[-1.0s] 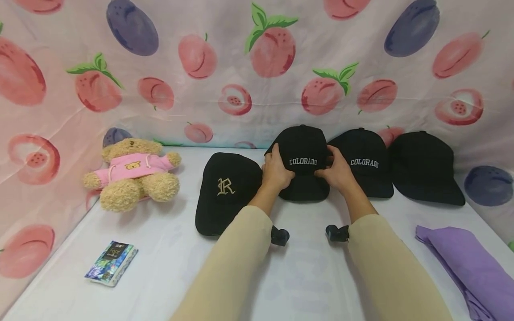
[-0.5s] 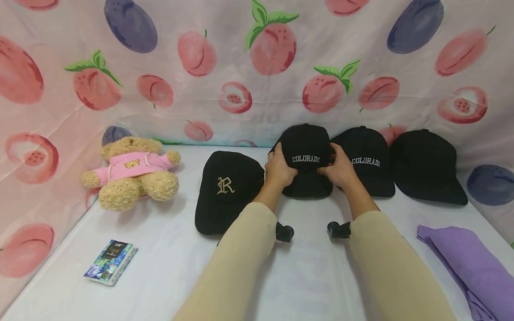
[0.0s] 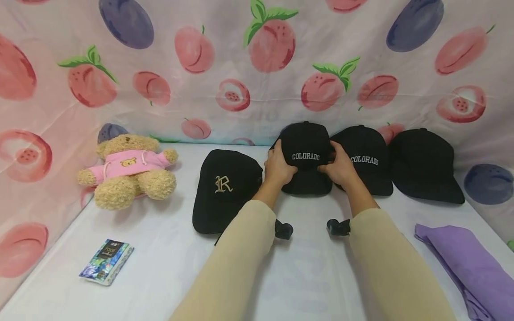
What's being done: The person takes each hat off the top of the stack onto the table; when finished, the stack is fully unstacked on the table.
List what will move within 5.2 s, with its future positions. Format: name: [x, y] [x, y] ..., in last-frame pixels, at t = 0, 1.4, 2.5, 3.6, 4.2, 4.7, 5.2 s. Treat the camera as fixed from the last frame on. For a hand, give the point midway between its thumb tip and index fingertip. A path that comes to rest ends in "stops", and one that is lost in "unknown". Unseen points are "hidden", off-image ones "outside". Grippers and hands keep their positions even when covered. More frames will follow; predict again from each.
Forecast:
left hand: [289, 152] [289, 150] [297, 156] [287, 167] [264, 155] [232, 147] [218, 151]

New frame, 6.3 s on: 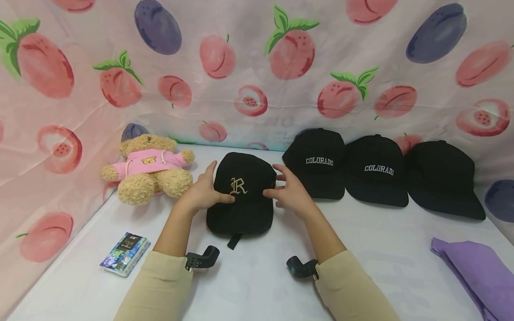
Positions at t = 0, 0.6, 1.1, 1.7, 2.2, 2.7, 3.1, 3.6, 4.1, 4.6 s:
black cap with gold R: [241, 193] [241, 193] [242, 192] [243, 192] [243, 191] [246, 190] [250, 182] [254, 171] [256, 164] [256, 161]
left hand: [226, 178] [228, 183] [229, 181] [231, 181] [231, 181] [234, 177] [237, 170] [239, 161] [241, 156] [243, 153]
right hand: [269, 178] [266, 184] [267, 184] [267, 184] [268, 183] [270, 181] [274, 175] [277, 164] [278, 158] [279, 157]

